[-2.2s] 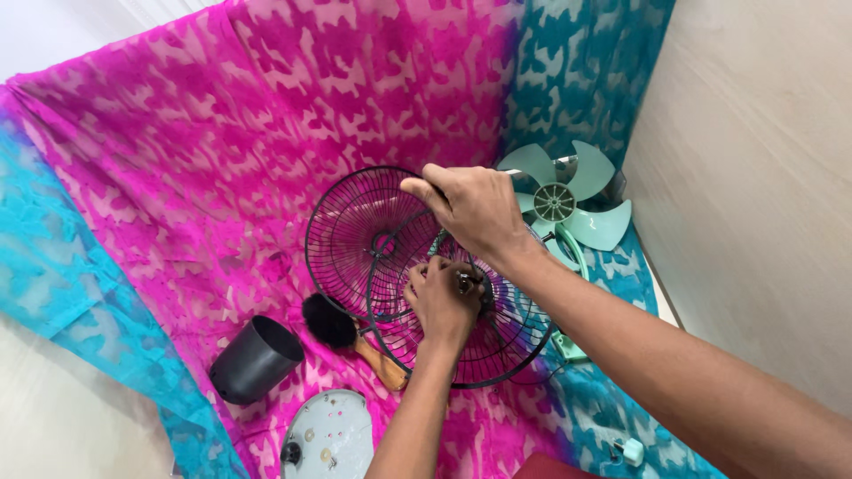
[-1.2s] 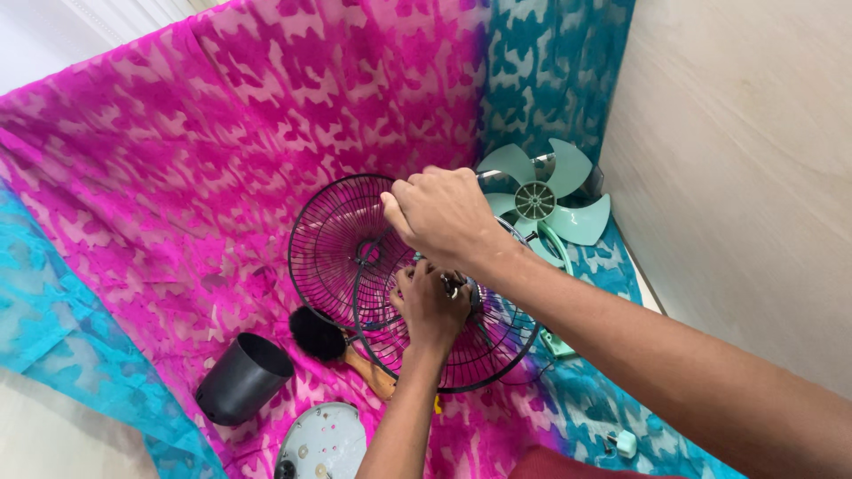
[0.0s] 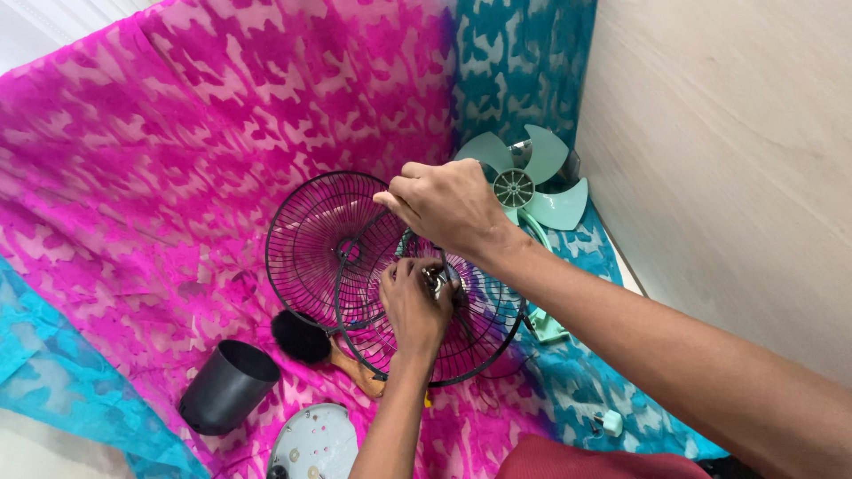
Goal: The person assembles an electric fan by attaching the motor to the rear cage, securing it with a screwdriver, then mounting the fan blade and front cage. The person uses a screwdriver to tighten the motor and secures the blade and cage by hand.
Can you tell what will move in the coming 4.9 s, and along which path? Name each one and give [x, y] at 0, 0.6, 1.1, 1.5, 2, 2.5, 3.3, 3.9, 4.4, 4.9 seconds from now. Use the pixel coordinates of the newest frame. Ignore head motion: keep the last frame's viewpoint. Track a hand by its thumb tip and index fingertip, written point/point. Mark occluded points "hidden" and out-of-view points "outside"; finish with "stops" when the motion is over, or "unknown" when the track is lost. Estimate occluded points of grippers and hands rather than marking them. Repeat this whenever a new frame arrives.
black-handled screwdriver: hidden hidden [427, 240] [416, 247] [412, 242] [430, 224] [423, 241] [444, 210] [551, 189] [593, 281]
left hand: [449, 284]/[436, 263] [448, 283]/[439, 277] [453, 283]/[440, 281] [455, 286]/[433, 266] [452, 284]/[433, 267] [445, 298]/[430, 267] [442, 301]/[432, 271] [439, 295]/[430, 261] [346, 322]/[324, 312] [373, 349]/[342, 344]
right hand: [389, 203]/[404, 199] [375, 197]/[387, 188] [372, 185]/[367, 160] [367, 218]/[341, 200] [374, 212]/[365, 187] [416, 224]/[414, 171] [406, 195]/[392, 172] [456, 158]/[464, 165] [543, 187]/[559, 172] [564, 242]/[581, 226]

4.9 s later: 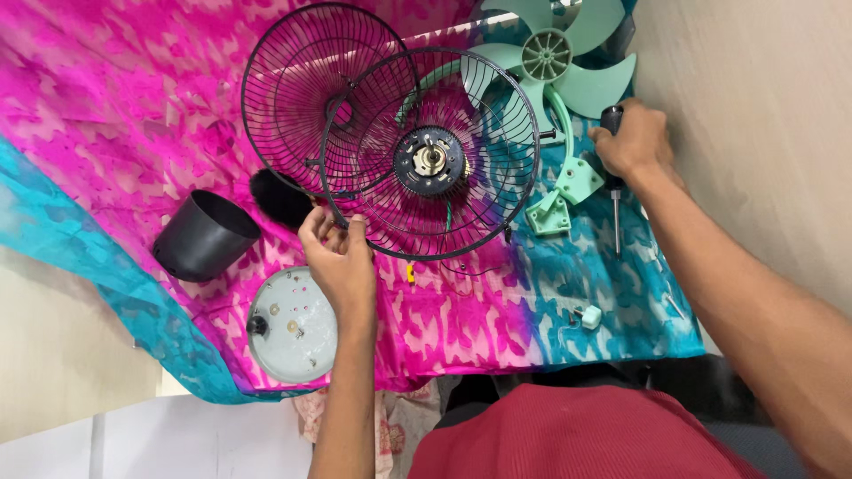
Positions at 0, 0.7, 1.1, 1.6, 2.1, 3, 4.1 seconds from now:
mint green fan blade: [546, 55] [546, 55] [546, 55] [546, 55] [546, 55] [545, 59] outside
black wire rear cage with motor: [430, 161] [427, 170] [434, 164] [442, 155] [436, 144] [434, 161] [426, 162]
left hand: [357, 219]/[323, 209] [378, 236]/[318, 231] [417, 217]/[366, 185] [350, 174]/[319, 161] [277, 193]/[272, 189] [354, 196]/[354, 190] [332, 182]/[298, 177]
right hand: [592, 131]/[616, 115] [585, 146]/[608, 122] [554, 49]/[580, 16] [457, 138]/[454, 100] [454, 150]/[452, 128] [563, 69]/[593, 50] [593, 6]/outside

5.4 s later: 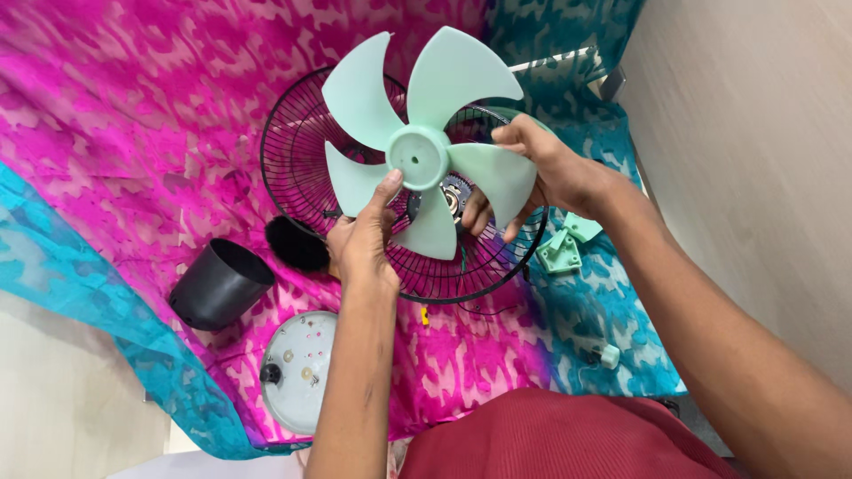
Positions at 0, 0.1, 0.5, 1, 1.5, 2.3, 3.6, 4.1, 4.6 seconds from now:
mint green fan blade: [417, 157] [424, 169] [435, 172] [437, 180] [440, 191] [446, 190] [437, 189] stops
left hand: [396, 180]/[378, 196] [403, 185]/[384, 191] [417, 186]/[396, 183] [419, 192]/[380, 194] [425, 203]/[349, 206] [361, 232]/[361, 230] [334, 243]/[356, 227] [334, 248]/[363, 224] [347, 260]/[329, 253]
right hand: [499, 130]/[465, 179] [493, 148]/[472, 176] [444, 173]/[465, 167] [450, 175]/[467, 178] [452, 192]/[476, 186] [460, 212]/[474, 173] [447, 199]/[470, 186] [445, 187]/[459, 175] [459, 211]/[469, 176]

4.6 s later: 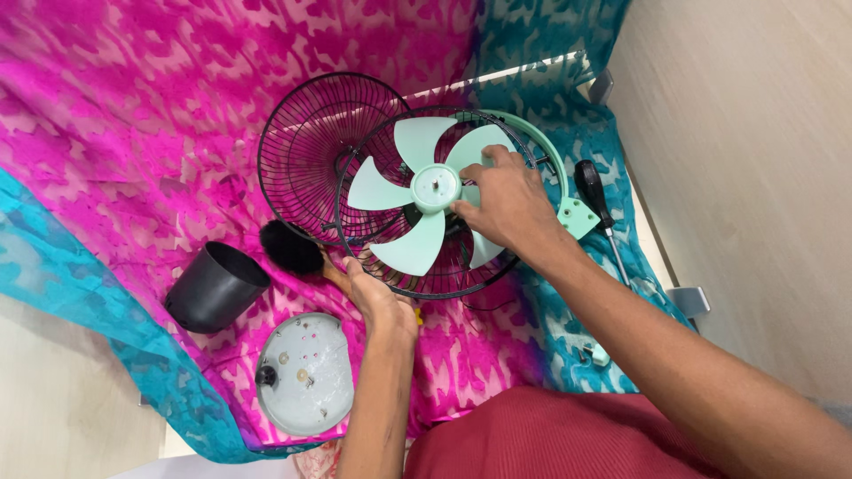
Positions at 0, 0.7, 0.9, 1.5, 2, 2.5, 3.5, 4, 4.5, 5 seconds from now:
mint green fan blade: [435, 188] [440, 190] [437, 188] [437, 191] [441, 187] [453, 181] [444, 187] [434, 191] stops
black wire front cage with centre ring: [345, 161] [345, 161] [345, 161] [345, 161] [345, 161] [346, 158] [316, 181] [217, 162] [275, 72] [369, 69]
left hand: [344, 260]/[326, 253] [344, 255]/[340, 243] [342, 253]/[324, 245] [348, 254]/[322, 243] [334, 260]/[362, 247] [327, 234]/[354, 240] [314, 231]/[309, 236] [237, 228]/[240, 231] [282, 176]/[298, 161] [386, 191]/[394, 159]
right hand: [457, 211]/[467, 175] [462, 204]/[475, 172] [462, 175]/[483, 146] [434, 248]/[449, 239] [429, 229]/[424, 214] [439, 228]/[432, 214] [450, 235]/[447, 226] [443, 227]/[440, 217] [444, 137]/[469, 59] [475, 94]/[417, 35]

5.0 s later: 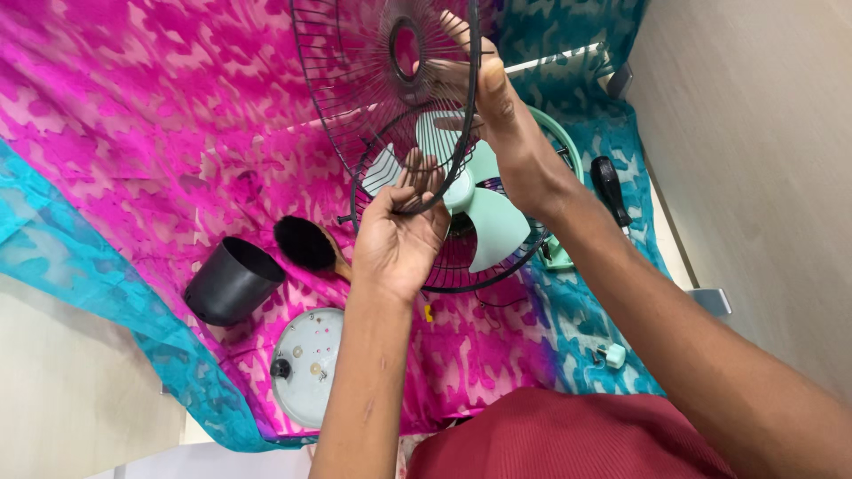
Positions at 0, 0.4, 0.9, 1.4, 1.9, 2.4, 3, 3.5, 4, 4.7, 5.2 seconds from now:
mint green fan blade: [455, 189] [455, 189] [455, 189] [455, 189] [455, 189] [455, 189] [469, 167] [463, 177] [453, 176] stops
black wire front cage with centre ring: [399, 67] [361, 102] [346, 111] [536, 30] [490, 141] [473, 164] [472, 170] [470, 171] [463, 166] [458, 169] [456, 167]
black wire rear cage with motor: [453, 206] [453, 206] [453, 206] [453, 206] [453, 206] [457, 195] [464, 193] [463, 194] [456, 191] stops
left hand: [407, 189]/[415, 158] [440, 206]/[470, 198] [476, 220]/[514, 205] [420, 210]/[432, 181] [344, 234]/[344, 226] [348, 199]/[366, 195] [354, 200]/[395, 191] [363, 216]/[386, 206] [375, 258]/[375, 241] [382, 260]/[387, 249] [386, 269]/[382, 263]
right hand: [503, 88]/[444, 37] [364, 238]/[390, 26] [382, 301]/[382, 62] [469, 103]/outside [423, 245]/[434, 111] [431, 268]/[416, 162] [425, 276]/[411, 173] [421, 271]/[411, 169] [416, 269]/[408, 162] stops

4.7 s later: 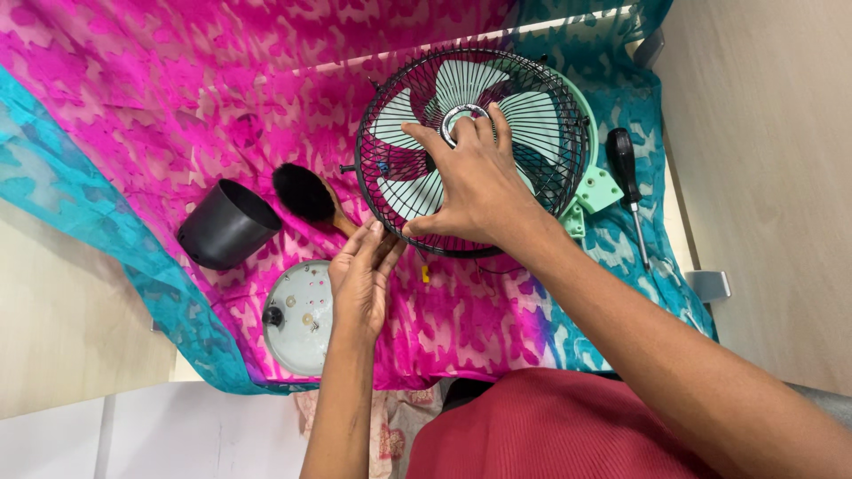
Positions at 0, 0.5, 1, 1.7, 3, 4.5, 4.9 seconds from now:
left hand: [375, 227]/[382, 215] [379, 238]/[375, 230] [380, 232]/[376, 222] [369, 205]/[344, 198] [386, 181]/[367, 174] [375, 171]/[385, 169] [371, 122]/[380, 124]
right hand: [412, 236]/[408, 122] [411, 237]/[406, 122] [415, 241]/[405, 128] [480, 160]/[498, 91] [519, 140]/[573, 111] [572, 160]/[575, 129] [575, 160]/[576, 120]

